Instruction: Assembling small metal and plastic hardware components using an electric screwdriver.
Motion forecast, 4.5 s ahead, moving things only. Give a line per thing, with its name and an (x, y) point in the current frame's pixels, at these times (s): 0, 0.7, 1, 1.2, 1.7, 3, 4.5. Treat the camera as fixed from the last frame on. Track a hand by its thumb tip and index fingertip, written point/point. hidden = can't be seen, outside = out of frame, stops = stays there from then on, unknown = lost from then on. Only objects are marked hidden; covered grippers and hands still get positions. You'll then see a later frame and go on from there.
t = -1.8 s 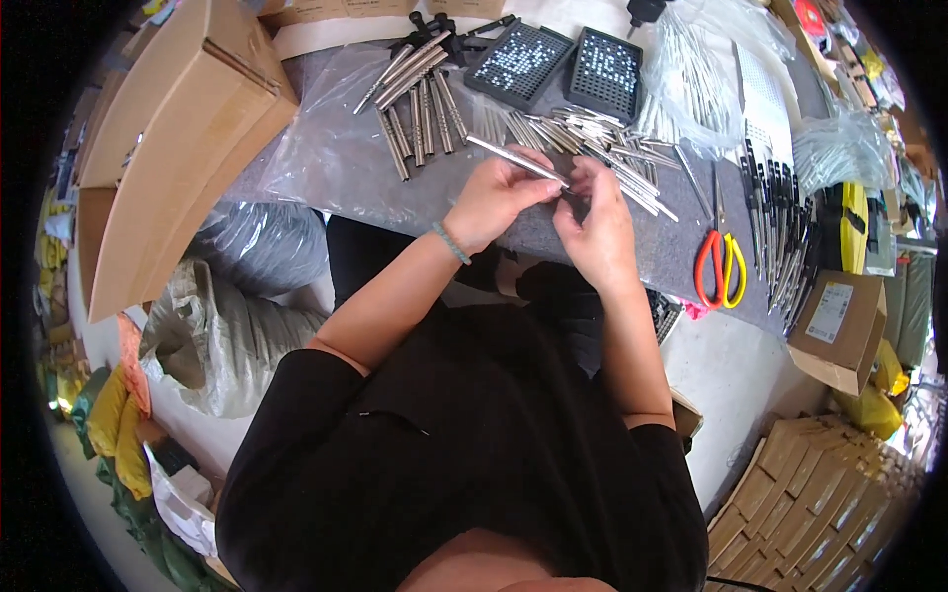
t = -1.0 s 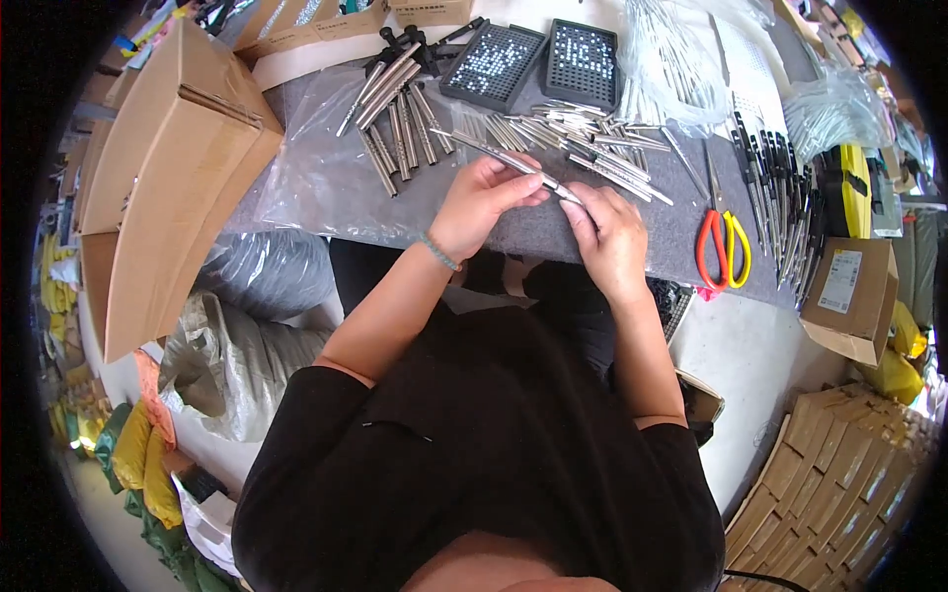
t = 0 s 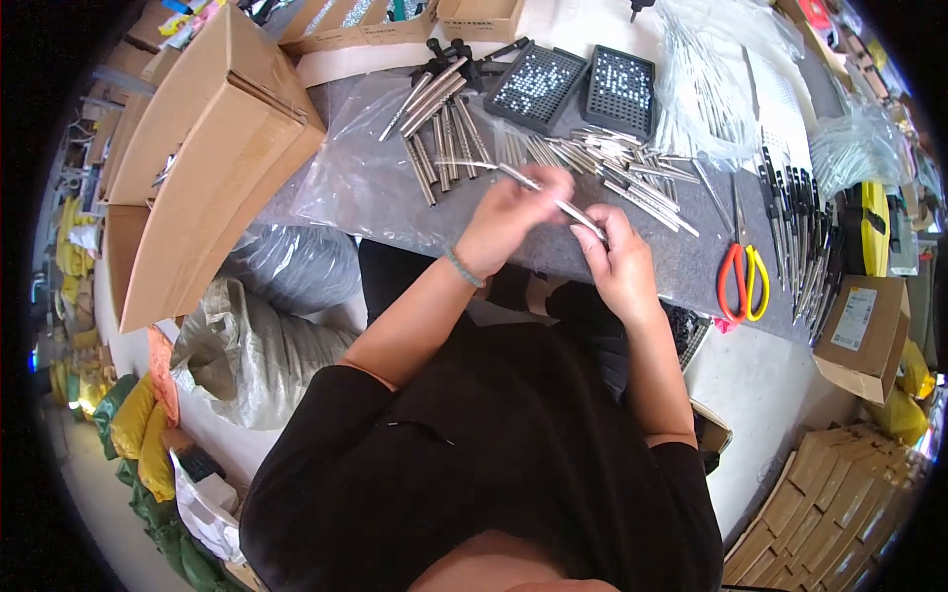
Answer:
metal tube and rod assemblies: (548, 197) (548, 190) (549, 194) (542, 190) (535, 190) (517, 197) (535, 202)
left hand: (552, 182)/(567, 178) (493, 141)/(536, 133) (532, 174)/(550, 151) (535, 181)/(550, 173) (528, 183)/(546, 175) (559, 217)/(558, 205) (561, 217)/(562, 202)
right hand: (573, 233)/(587, 219) (574, 231)/(578, 210) (579, 223)/(591, 204) (580, 220)/(597, 189) (584, 235)/(590, 218) (575, 195)/(577, 186) (587, 218)/(591, 203)

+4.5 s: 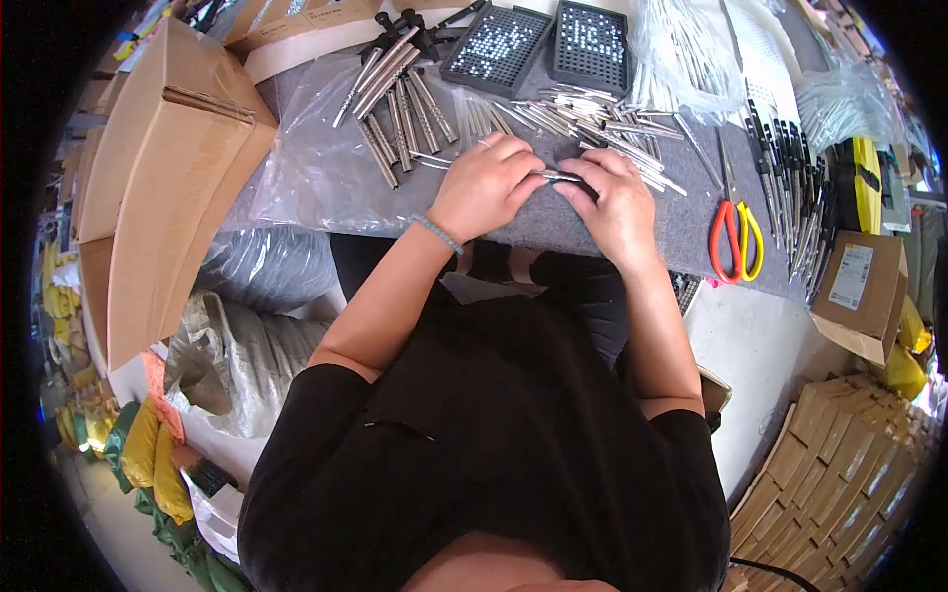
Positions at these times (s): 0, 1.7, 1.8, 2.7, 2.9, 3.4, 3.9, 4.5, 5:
blue electric screwdriver: hidden outside outside outside outside outside outside (634, 17) (633, 73)
black perforated screw tray: (498, 49) (498, 49) (498, 49) (522, 52) stops
left hand: (537, 185)/(536, 169) (536, 190)/(557, 176) (538, 191)/(558, 177) unknown
right hand: (565, 184)/(568, 167) outside outside outside outside outside outside outside (615, 73)/(612, 54)

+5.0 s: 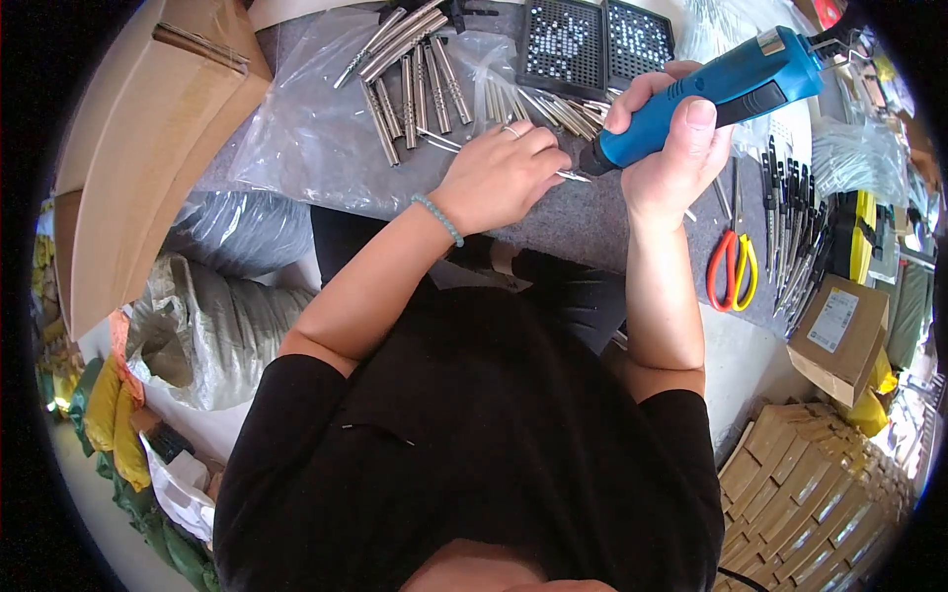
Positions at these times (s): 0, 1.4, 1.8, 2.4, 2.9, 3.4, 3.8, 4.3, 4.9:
blue electric screwdriver: (704, 101) (704, 89) (709, 84) (705, 83) (702, 85) (698, 80) (706, 102) (704, 104) (695, 94)
right hand: (680, 94)/(672, 69) (684, 86)/(678, 73) (722, 76)/(684, 47) (723, 92)/(665, 48) (720, 96)/(660, 50) (712, 90)/(658, 47) (708, 109)/(668, 68) (681, 115)/(669, 76) (681, 117)/(643, 66)

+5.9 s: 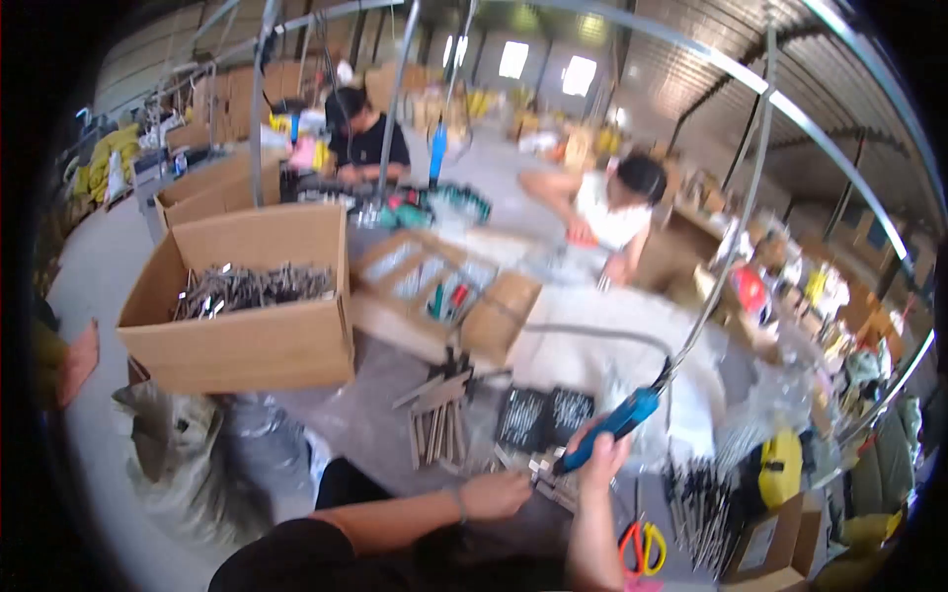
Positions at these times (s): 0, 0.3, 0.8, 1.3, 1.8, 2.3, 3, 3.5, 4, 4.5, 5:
blue electric screwdriver: (612, 426) (613, 405) (615, 408) (614, 402) (611, 396) (600, 396) (633, 354) (632, 333) (627, 322) (622, 345) (608, 403)
metal tube and rod assemblies: (501, 488) (497, 471) (505, 471) (503, 470) (498, 472) (499, 473) (499, 473) (504, 475) (499, 479) (491, 470) (487, 479)
left hand: (516, 505)/(517, 497) (522, 494)/(523, 487) (534, 489)/(529, 482) (534, 490)/(530, 481) (525, 491)/(525, 485) (526, 493)/(527, 486) (525, 496)/(529, 488) (529, 495)/(528, 490) (525, 501)/(529, 492) (511, 491)/(512, 482) (512, 496)/(517, 487)
right hand: (597, 430)/(600, 417) (599, 408)/(602, 400) (611, 405)/(607, 399) (612, 397)/(610, 393) (601, 392)/(600, 391) (587, 391)/(586, 394) (626, 348)/(620, 351) (622, 323)/(624, 321) (624, 307)/(628, 303) (618, 344)/(613, 325) (591, 401)/(598, 391)

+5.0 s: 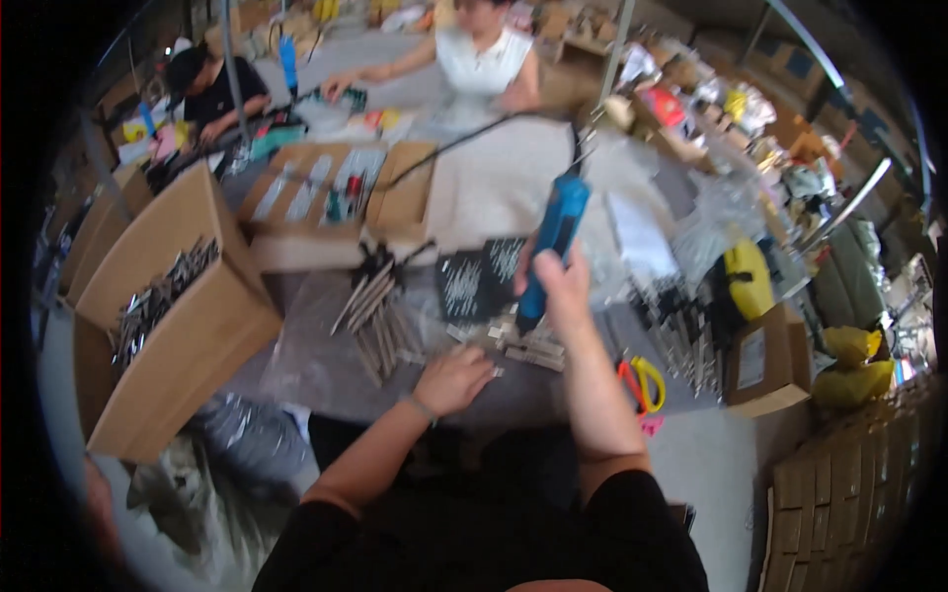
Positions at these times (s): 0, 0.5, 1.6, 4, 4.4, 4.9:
blue electric screwdriver: (552, 247) (559, 269) hidden (523, 283) stops
right hand: (532, 251)/(536, 237) (559, 262)/(544, 245) (651, 119)/(608, 131) (516, 284)/(503, 275) (517, 284)/(503, 275) (502, 291)/(500, 271)

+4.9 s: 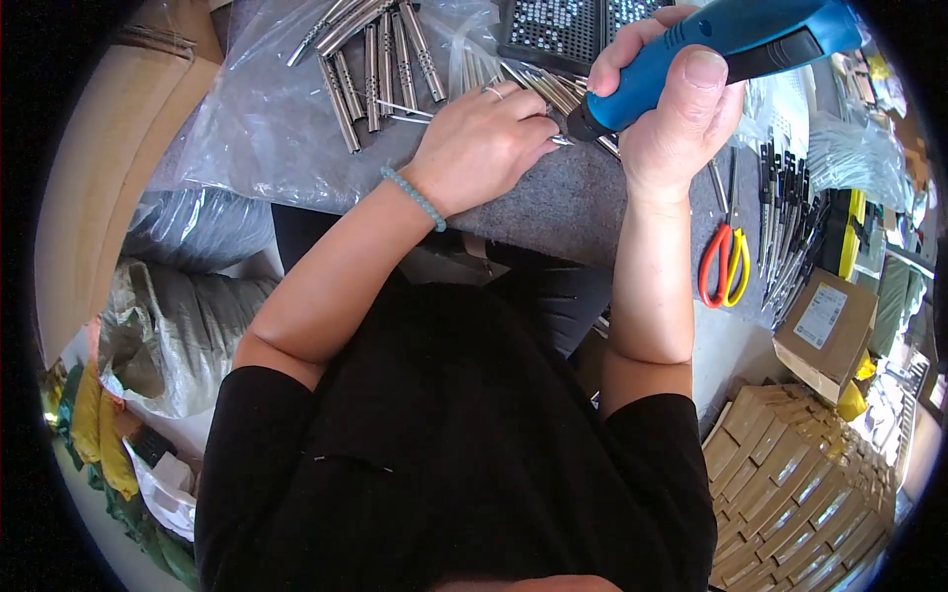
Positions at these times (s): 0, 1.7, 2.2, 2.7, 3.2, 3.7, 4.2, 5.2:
blue electric screwdriver: (714, 59) (746, 62) (748, 78) (727, 75) (716, 56) (718, 61) (713, 61) (733, 72)
left hand: (542, 149)/(546, 132) (559, 159)/(567, 128) (562, 150)/(569, 138) (556, 159)/(561, 122) (540, 152)/(550, 131) stops
right hand: (717, 51)/(664, 16) (880, 105)/(821, 7) (836, 36)/(813, 1) (867, 141)/(804, 10) (801, 142)/(756, 13) (775, 60)/outside (758, 55)/outside (790, 75)/(706, 1)

